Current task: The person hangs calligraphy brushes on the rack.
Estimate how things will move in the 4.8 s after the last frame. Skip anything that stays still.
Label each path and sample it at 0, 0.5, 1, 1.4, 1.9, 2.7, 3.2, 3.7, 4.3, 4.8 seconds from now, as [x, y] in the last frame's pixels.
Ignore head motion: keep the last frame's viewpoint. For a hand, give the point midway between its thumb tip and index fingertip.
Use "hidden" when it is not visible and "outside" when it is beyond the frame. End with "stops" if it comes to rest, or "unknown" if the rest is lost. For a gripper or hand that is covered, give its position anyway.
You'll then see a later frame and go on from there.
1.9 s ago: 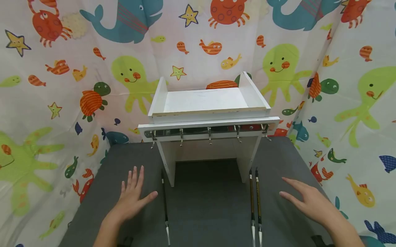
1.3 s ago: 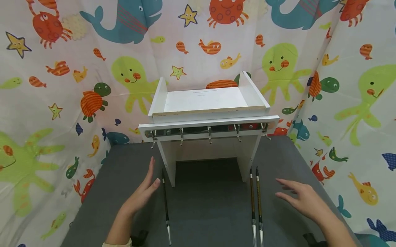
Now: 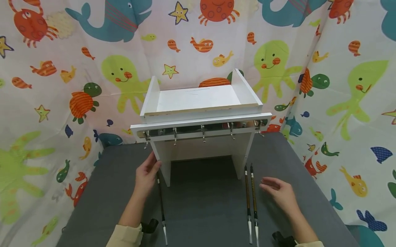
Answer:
light brown calligraphy brush: [254, 202] [254, 202] [254, 202] [254, 202] [255, 202] [259, 200] [263, 193] [263, 187] [255, 188] [242, 192]
right hand: [262, 180] [259, 181] [257, 184] [255, 186] [256, 188] [258, 183] [261, 173] [263, 170] [254, 175] [240, 179]

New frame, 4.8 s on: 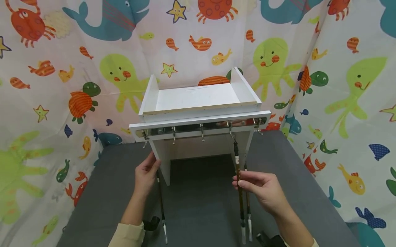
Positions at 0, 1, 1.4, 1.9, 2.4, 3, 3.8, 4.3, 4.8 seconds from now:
light brown calligraphy brush: [240, 191] [233, 182] [232, 171] [234, 159] stops
right hand: [240, 177] [235, 172] [233, 167] [248, 162] [252, 167] [251, 177] [247, 183] stops

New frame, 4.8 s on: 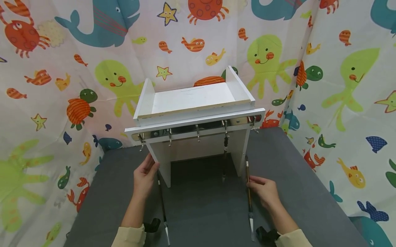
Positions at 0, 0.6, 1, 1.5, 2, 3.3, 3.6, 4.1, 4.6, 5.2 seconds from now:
dark reddish-brown calligraphy brush: [249, 196] [250, 190] [252, 182] [255, 177] [247, 179] [212, 188] [213, 190] [211, 186] [205, 172] [201, 164]
right hand: [249, 179] [250, 171] [252, 167] [258, 163] [248, 170] [212, 179] [211, 180] [209, 176] [205, 170] [214, 171]

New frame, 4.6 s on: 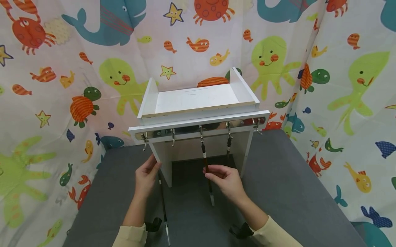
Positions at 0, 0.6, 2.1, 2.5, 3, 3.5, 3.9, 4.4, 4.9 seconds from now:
dark reddish-brown calligraphy brush: [207, 173] [204, 164] stops
left hand: [161, 157] [161, 157] [161, 158] [158, 163] [155, 180] [160, 191] [164, 192] [164, 193] [160, 193]
right hand: [207, 170] [217, 172] [248, 149] stops

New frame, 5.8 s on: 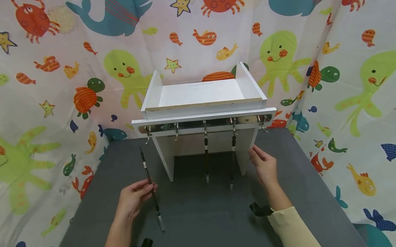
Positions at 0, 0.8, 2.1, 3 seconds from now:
black calligraphy brush: [152, 189] [170, 187] [175, 182] [178, 174]
left hand: [155, 181] [173, 184] [178, 178] [181, 173]

